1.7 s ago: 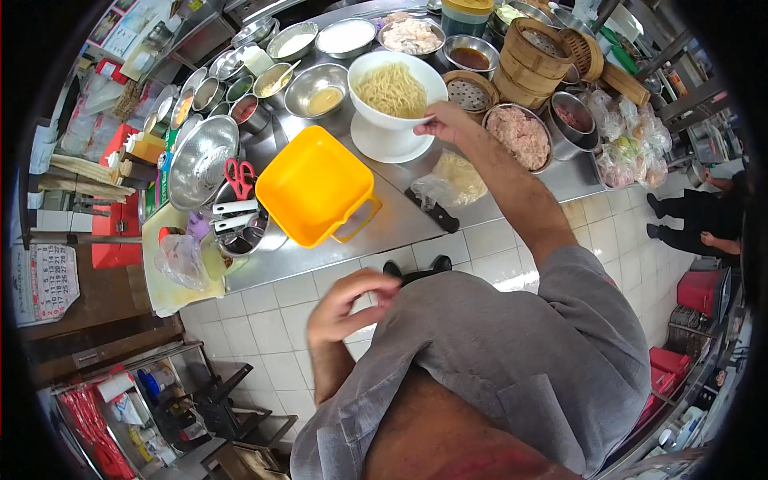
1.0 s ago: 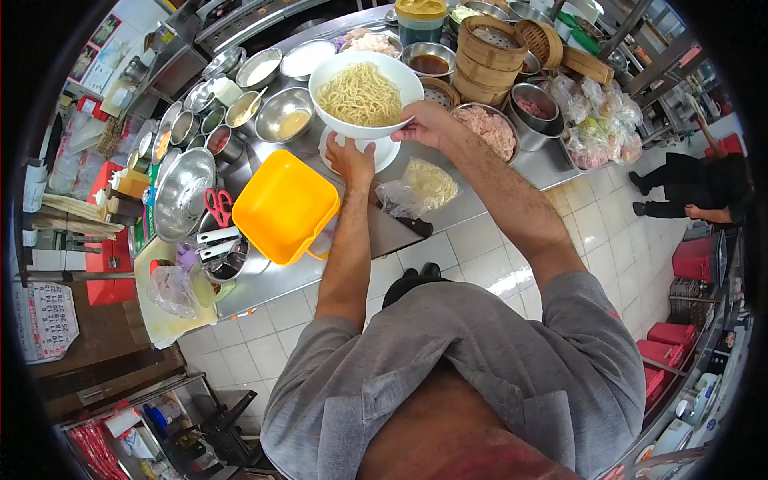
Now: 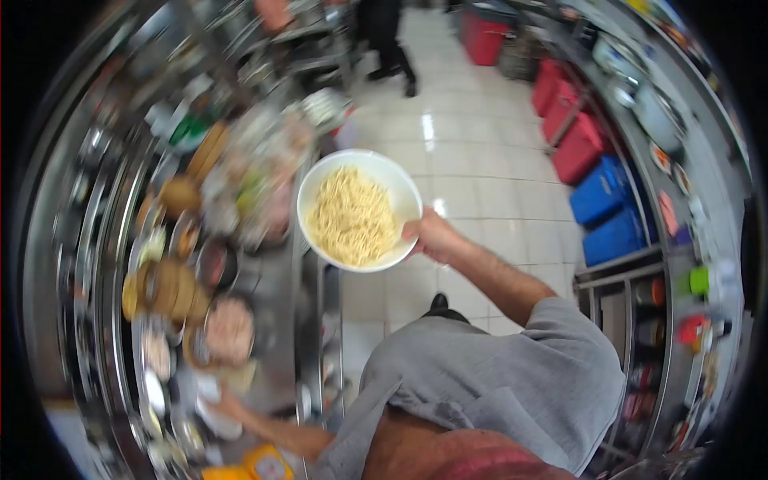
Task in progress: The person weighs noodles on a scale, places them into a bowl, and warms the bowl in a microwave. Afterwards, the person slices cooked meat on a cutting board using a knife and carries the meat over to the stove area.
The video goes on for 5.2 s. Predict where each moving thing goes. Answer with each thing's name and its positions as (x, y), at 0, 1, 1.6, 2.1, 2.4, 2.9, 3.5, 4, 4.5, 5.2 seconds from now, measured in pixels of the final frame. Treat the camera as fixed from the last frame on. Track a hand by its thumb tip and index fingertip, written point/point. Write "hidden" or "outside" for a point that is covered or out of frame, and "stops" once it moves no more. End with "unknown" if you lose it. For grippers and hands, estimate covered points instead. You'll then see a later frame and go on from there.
white bowl of noodles: (359, 211) (566, 86) (579, 55) (582, 49) (584, 48) (584, 48) (578, 37) (579, 24) (581, 26) hidden
black microwave door: hidden (574, 20) (574, 20) (574, 20) (574, 20) (575, 21) (563, 16) (557, 13) (563, 15) (576, 23)
left hand: (215, 379)/(197, 387) (506, 35)/(503, 29) (509, 27)/(505, 24) (554, 16)/(553, 14) (578, 22)/(575, 20) (591, 26)/(587, 25) (563, 15)/(561, 13) (549, 5)/(549, 6) (558, 10)/(559, 11) (586, 25)/(586, 26)
right hand: (403, 232)/(393, 211) (570, 97)/(570, 97) (579, 61)/(579, 63) (579, 51)/(581, 55) (582, 49)/(584, 53) (579, 44)/(583, 51) (577, 36)/(581, 41) (580, 26)/(580, 29) (583, 28)/(584, 31) (588, 38)/(590, 42)

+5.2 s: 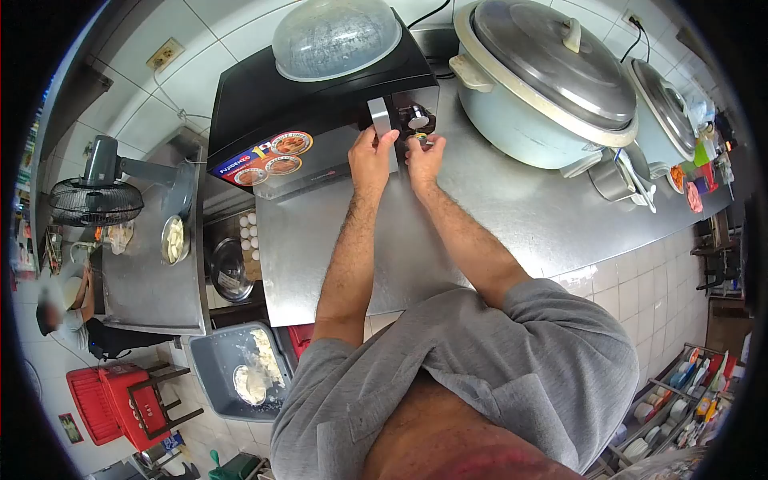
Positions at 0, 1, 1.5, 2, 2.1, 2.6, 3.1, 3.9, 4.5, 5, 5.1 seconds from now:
left hand: (394, 132)/(386, 130) (399, 236)/(393, 227) (382, 248)/(377, 240) (423, 167)/(417, 165) (418, 150)/(414, 153) (422, 145)/(425, 148) (732, 272)/(736, 273) unknown
right hand: (409, 138)/(426, 138) (414, 134)/(426, 138) (418, 131)/(429, 136) (436, 133)/(434, 144) (452, 147)/(450, 156) (568, 265)/(568, 269) (713, 391)/(716, 393) unknown

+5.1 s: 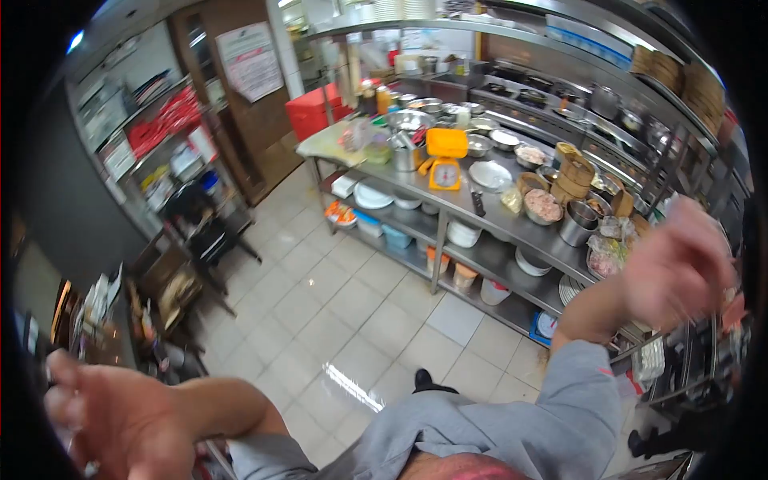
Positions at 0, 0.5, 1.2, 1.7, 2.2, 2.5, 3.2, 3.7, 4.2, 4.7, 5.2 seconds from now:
clear plastic meat bag: (358, 134) (358, 134) (355, 136) (357, 136) (322, 138) (332, 141) (339, 126) (341, 126) (345, 127) (351, 133) (347, 139)
chunk of cooked meat: hidden (343, 121) (338, 130) (324, 128) (312, 126) (328, 118) (326, 109) (332, 112) (337, 114) stops
pink cloth: hidden (346, 135) (346, 135) (346, 135) (347, 131) (359, 136) (370, 132) stops
jar with red lid: hidden hidden (363, 125) (363, 125) (363, 125) (363, 125) (384, 118) (375, 112) stops
right hand: (684, 266)/(694, 236) (392, 156)/(392, 153) (363, 131)/(361, 130) (345, 136)/(350, 133) (337, 127)/(342, 121) (354, 132)/(359, 123) (379, 116)/(389, 112) (368, 110)/(376, 105) (333, 117)/(333, 116) (344, 127)/(351, 122) (338, 121)/(348, 120)

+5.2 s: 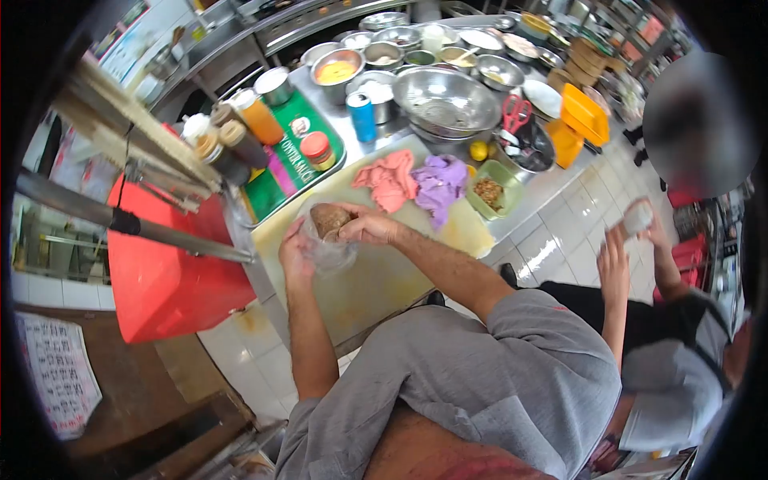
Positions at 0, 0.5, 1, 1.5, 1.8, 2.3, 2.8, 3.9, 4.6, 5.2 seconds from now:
clear plastic meat bag: (326, 238) (299, 231) (274, 230) stops
chunk of cooked meat: (330, 220) (368, 226) (368, 226) (393, 236) (383, 235) (364, 224) (377, 220) (363, 226) (358, 241) (359, 243)
pink cloth: (386, 179) (386, 179) (386, 179) (386, 179) (386, 179) (386, 179) (386, 179) (386, 179) (386, 179) (397, 161)
long black-handled knife: (591, 146) (591, 146) (591, 146) (591, 146) (591, 146) (591, 146) hidden (497, 218) (397, 232) (487, 211)
left hand: (305, 236)/(303, 216) (306, 251)/(297, 233) (370, 241)/(359, 226) (412, 254)/(396, 244) (390, 249)/(371, 238) (384, 232)/(353, 215) (396, 230)/(368, 215) (345, 222)/(321, 209) (369, 245)/(351, 232) (426, 177)/(406, 150)
right hand: (342, 239)/(327, 211) (370, 244)/(381, 209) (492, 293)/(496, 278) (523, 333)/(517, 316) (522, 331)/(518, 316) (593, 190)/(595, 184) (584, 149)/(585, 135) (519, 264)/(516, 230) (438, 278)/(433, 254) (496, 269)/(502, 240)

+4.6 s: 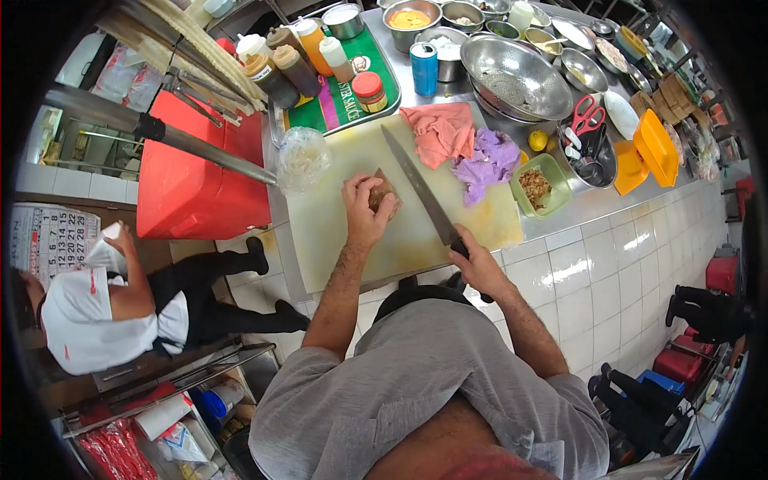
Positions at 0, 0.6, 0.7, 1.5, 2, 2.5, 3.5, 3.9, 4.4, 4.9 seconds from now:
pink cloth: (440, 132) (447, 123) (434, 131) (434, 131) (434, 131) (452, 119) (461, 114) stops
purple cloth: (487, 164) (487, 164) (487, 164) (470, 179) (484, 145) (489, 161) stops
long black-handled knife: (425, 194) (528, 205) (531, 202) (475, 144) (524, 259) (529, 235) (419, 205) (406, 200) (413, 209) (416, 212)
left hand: (391, 199)/(376, 181) (472, 148)/(459, 114) (499, 173)/(501, 139) (490, 186)/(489, 179) (508, 142)/(497, 133) (442, 118)/(441, 106) (389, 200)/(380, 184) stops
right hand: (451, 257)/(454, 230) (513, 270)/(530, 242) (515, 269)/(532, 241) (487, 239)/(489, 212) (527, 340)/(533, 319) (527, 320)/(536, 301) (449, 262)/(453, 238) (444, 285)/(439, 247) (453, 293)/(441, 255) (457, 299)/(444, 260)

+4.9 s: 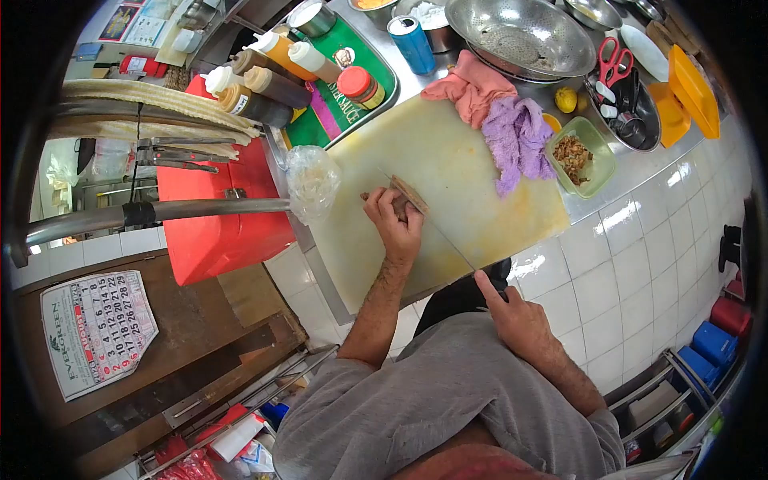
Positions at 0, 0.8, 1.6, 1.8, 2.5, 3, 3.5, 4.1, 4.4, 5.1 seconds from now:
long black-handled knife: (438, 230) (403, 197) (406, 201) (396, 188) (425, 214) (411, 201) (392, 177) (422, 200) (399, 179) (419, 186)
left hand: (405, 208)/(394, 191) (399, 203)/(389, 188) (398, 203)/(389, 187) (397, 202)/(388, 186) (400, 199)/(388, 183) (396, 199)/(388, 184) (396, 195)/(387, 181) stops
right hand: (502, 311)/(482, 272) (471, 279)/(443, 238) (472, 278)/(443, 237) (462, 264)/(431, 224) (485, 292)/(459, 251) (474, 274)/(445, 234) (459, 245)/(426, 208) (484, 275)/(455, 236) (460, 246)/(431, 208) (477, 247)/(455, 211)

